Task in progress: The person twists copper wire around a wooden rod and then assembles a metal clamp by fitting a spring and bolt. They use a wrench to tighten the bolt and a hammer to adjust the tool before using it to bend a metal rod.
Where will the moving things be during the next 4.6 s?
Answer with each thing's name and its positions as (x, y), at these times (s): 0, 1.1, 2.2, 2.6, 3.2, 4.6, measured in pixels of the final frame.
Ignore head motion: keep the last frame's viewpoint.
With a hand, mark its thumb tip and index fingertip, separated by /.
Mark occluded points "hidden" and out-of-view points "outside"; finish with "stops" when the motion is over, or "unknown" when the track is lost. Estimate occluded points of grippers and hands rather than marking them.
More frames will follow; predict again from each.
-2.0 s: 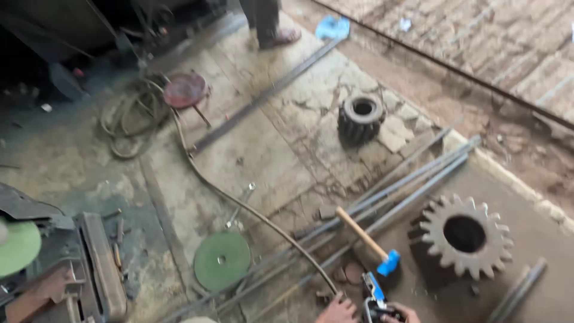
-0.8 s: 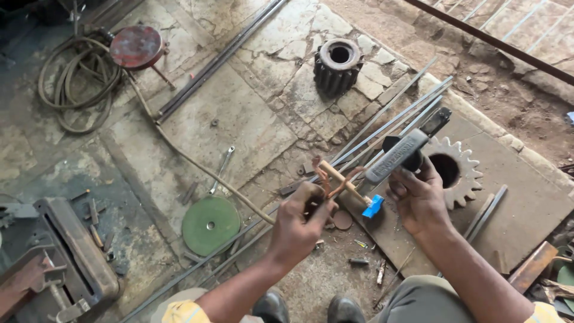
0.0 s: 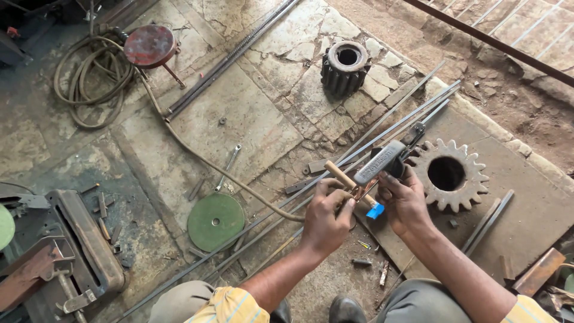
blue and grey electrode holder clamp: (391, 159) (390, 192) (361, 205) (335, 215) stops
welding cable with bare copper end: (218, 169) (218, 172) (197, 164) (201, 161) (213, 168) (191, 171)
left hand: (351, 202)/(350, 201) (338, 199)/(339, 201) (318, 236)/(326, 231) (326, 220)/(333, 210) (344, 248)/(341, 260) (329, 257)/(342, 266)
right hand: (384, 173)/(390, 168) (387, 200)/(390, 198) (337, 231)/(328, 218) (351, 225)/(353, 241) (367, 258)/(350, 259) (353, 237)/(344, 249)

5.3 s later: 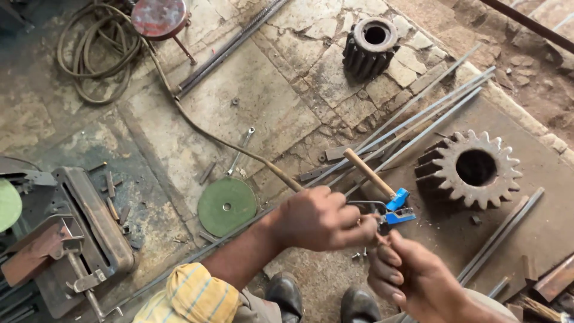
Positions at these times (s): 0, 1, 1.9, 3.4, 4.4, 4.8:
welding cable with bare copper end: (229, 144) (236, 149) (225, 170) (197, 149) (198, 152) (202, 151)
left hand: (369, 226)/(365, 217) (388, 222)/(392, 213) (384, 244)/(389, 254) (336, 170)/(328, 179) (348, 153)/(341, 150) (343, 154)/(340, 153)
right hand: (397, 228)/(386, 252) (415, 228)/(397, 236) (411, 256)/(400, 241) (347, 170)/(343, 168) (354, 148)/(348, 162) (358, 142)/(352, 158)

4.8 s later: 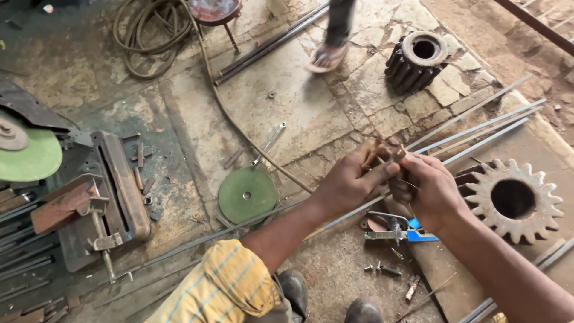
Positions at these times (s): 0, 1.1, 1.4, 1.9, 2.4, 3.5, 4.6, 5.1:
blue and grey electrode holder clamp: (399, 233) (399, 233) (399, 233) (399, 233) (399, 233) (399, 233) (407, 231) (418, 225)
welding cable with bare copper end: (247, 139) (248, 138) (249, 137) (249, 140) (251, 144) (369, 196) (333, 139) (304, 148)
small copper plate with bolt: (397, 154) (404, 160) (391, 159) (389, 162) (386, 156) (362, 155) (276, 148) (283, 108)
left hand: (392, 162)/(387, 161) (403, 179)/(403, 154) (394, 170)/(396, 163) (389, 174)/(388, 161) (384, 171)/(379, 156) (365, 164)/(367, 161) (278, 155)/(280, 148) (277, 119)/(276, 106)
right hand: (406, 152)/(398, 168) (414, 160)/(401, 171) (407, 165)/(397, 168) (400, 174)/(406, 157) (399, 163)/(394, 161) outside (405, 245)/(404, 222) (439, 241)/(432, 227)

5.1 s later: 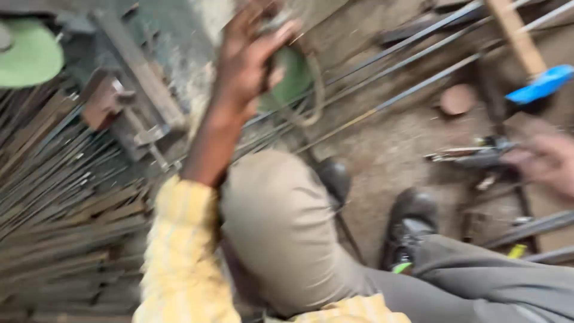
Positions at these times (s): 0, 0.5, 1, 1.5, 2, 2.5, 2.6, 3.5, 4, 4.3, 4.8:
blue and grey electrode holder clamp: (475, 154) (439, 209) stops
welding cable with bare copper end: (316, 85) (259, 97) (223, 76) (207, 57) (202, 63) (211, 64) (220, 69) (207, 62) (212, 65) (226, 68) (234, 73)
steel wrench: (286, 56) (286, 56) (329, 47) (396, 32) (404, 149) (373, 165) (381, 172) (375, 162) (387, 167) (408, 227) (376, 140)
small copper plate with bolt: (280, 20) (266, 136) (248, 153) (257, 151) (316, 134) (327, 141) (335, 161) (312, 112) (334, 140) (354, 168) (367, 141)
left hand: (271, 43)/(268, 18) (269, 145)/(272, 134) (249, 166)/(251, 159) (257, 154)/(257, 152) (304, 152)/(310, 143) (318, 156)/(319, 144) (317, 165)/(327, 161) (309, 128)/(313, 126) (309, 151)/(328, 138) (344, 188)/(353, 181) (359, 151)/(358, 135)
right hand: (501, 180)/(496, 161) (477, 57)/(466, 54) (314, 112)/(312, 102) (371, 15)/(370, 10) (388, 176)/(383, 159) (371, 184)/(361, 165) (383, 189)/(367, 166) (401, 187)/(386, 169) (431, 181)/(415, 156) (458, 185)/(455, 163) (370, 150)/(371, 160)

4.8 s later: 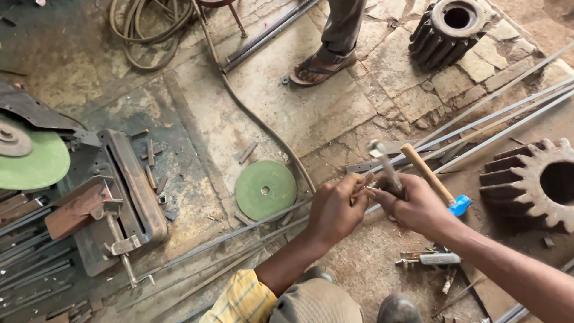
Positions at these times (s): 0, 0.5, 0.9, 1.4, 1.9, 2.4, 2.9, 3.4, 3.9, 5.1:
blue and grey electrode holder clamp: (435, 258) (435, 258) (435, 258) (438, 255) (432, 254) (491, 249) (485, 248) (510, 274) (389, 203) (331, 164)
welding cable with bare copper end: (267, 131) (266, 130) (298, 139) (305, 141) (312, 144) (319, 150) (312, 154) (315, 164) (269, 133) (269, 133)
steel wrench: (388, 170) (420, 135) (391, 275) (399, 278) stops
small copper plate with bolt: (370, 185) (379, 190) (386, 195) (394, 200) (394, 200) (394, 200) (394, 200) (394, 200) hidden hidden
left hand: (366, 191)/(363, 179) (340, 194)/(342, 186) (385, 188)/(378, 190) (431, 205)/(438, 201) (432, 238)/(431, 234) (445, 255)/(438, 246) (429, 230)/(420, 227) (422, 235)/(413, 232) (376, 219)/(373, 202) (323, 160)/(322, 159)
right hand: (374, 190)/(375, 200) (401, 157)/(395, 148) (396, 291)/(397, 283) (444, 258)/(446, 261) (432, 247)/(433, 250) (514, 248)/(473, 240) (502, 235)/(481, 235) (518, 261)/(501, 262) (435, 262)/(433, 252) (357, 205)/(358, 198)

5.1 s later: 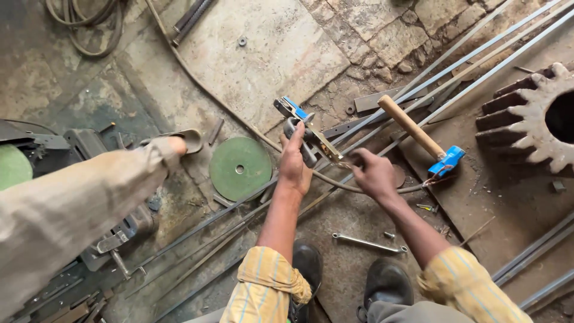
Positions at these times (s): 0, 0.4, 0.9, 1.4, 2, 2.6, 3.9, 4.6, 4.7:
blue and grey electrode holder clamp: (307, 133) (340, 126) (364, 133) (370, 134) (374, 140) (360, 139) (373, 154) (388, 154) (394, 155)
small steel screw: hidden hidden hidden hidden hidden (428, 196) (404, 202) (411, 188) (413, 187)
left hand: (300, 127)/(302, 124) (340, 126)/(338, 121) (361, 145)/(354, 126) (373, 161)/(352, 124) (381, 150)/(360, 129) (345, 169)/(363, 136) (343, 194)/(368, 176) (382, 182)/(398, 169) (389, 186)/(406, 171)
right hand: (353, 167)/(353, 158) (380, 160)/(381, 154) (401, 144)/(404, 143) (404, 146)/(411, 128) (397, 167)/(408, 146) (435, 207)/(436, 196) (423, 209)/(423, 193) (417, 197)/(421, 182) (416, 191)/(425, 180)

